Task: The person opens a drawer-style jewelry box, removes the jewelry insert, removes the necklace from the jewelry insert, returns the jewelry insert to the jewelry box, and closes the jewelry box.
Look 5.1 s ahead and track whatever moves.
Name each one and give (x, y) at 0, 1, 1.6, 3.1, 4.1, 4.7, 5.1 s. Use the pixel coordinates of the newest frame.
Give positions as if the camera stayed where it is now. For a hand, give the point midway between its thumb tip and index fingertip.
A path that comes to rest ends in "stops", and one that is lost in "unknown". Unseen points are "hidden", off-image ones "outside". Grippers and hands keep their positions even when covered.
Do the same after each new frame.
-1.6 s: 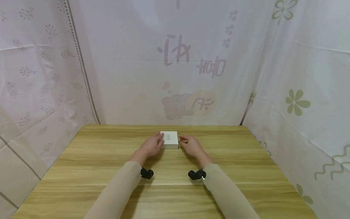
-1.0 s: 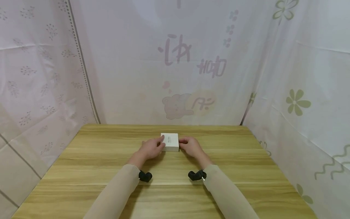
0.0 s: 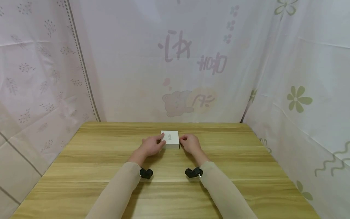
right hand: (185, 140) (189, 140) (191, 140) (194, 140) (197, 141) stops

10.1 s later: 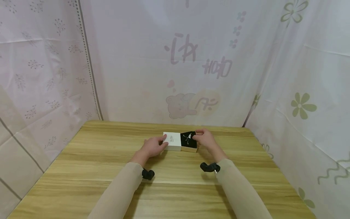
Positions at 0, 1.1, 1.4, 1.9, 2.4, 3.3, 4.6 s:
black square jewelry insert: (189, 139) (191, 136) (192, 131) (191, 125) (188, 120) (181, 117) (178, 117)
silver pendant necklace: (189, 137) (192, 133) (193, 130) (193, 123) (190, 118) (182, 116) (180, 116)
left hand: (173, 138) (173, 139) (173, 139) (173, 139) (173, 139) (171, 137) (169, 111)
right hand: (200, 135) (204, 134) (204, 131) (204, 124) (201, 120) (194, 118) (193, 118)

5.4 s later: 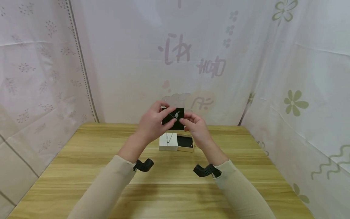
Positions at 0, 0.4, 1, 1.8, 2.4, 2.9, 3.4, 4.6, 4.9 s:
black square jewelry insert: (174, 119) (176, 119) (176, 120) (177, 120) (175, 120) (173, 122) (172, 123) (172, 128) (172, 129)
silver pendant necklace: (176, 116) (175, 117) (176, 117) (176, 117) (175, 115) (173, 111) (172, 107) (169, 104) (167, 101)
left hand: (181, 114) (185, 117) (183, 118) (182, 119) (180, 117) (179, 111) (177, 106) (173, 98) (169, 93)
right hand: (186, 119) (187, 119) (187, 119) (186, 119) (186, 120) (186, 121) (186, 123) (186, 127) (186, 128)

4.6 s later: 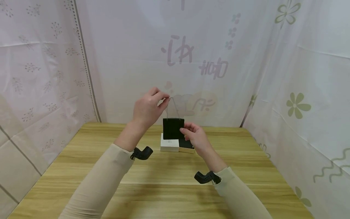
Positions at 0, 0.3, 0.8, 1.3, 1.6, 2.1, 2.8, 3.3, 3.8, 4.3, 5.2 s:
silver pendant necklace: (171, 105) (169, 102) (159, 99) (154, 97) (147, 91) (137, 98) (135, 105) (139, 108) (134, 115) (126, 120) (127, 135)
left hand: (175, 99) (171, 94) (162, 88) (155, 87) (151, 84) (146, 85) (145, 93) (142, 99) (137, 105) (131, 112) (130, 126)

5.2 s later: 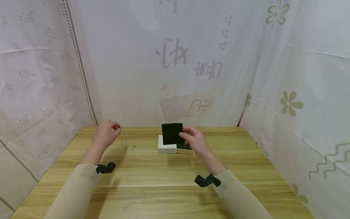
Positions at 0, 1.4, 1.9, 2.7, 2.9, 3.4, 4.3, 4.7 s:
silver pendant necklace: (124, 138) (127, 147) stops
left hand: (127, 129) (129, 147) (129, 148) (144, 138) (151, 138) (166, 144) (171, 149) (170, 148)

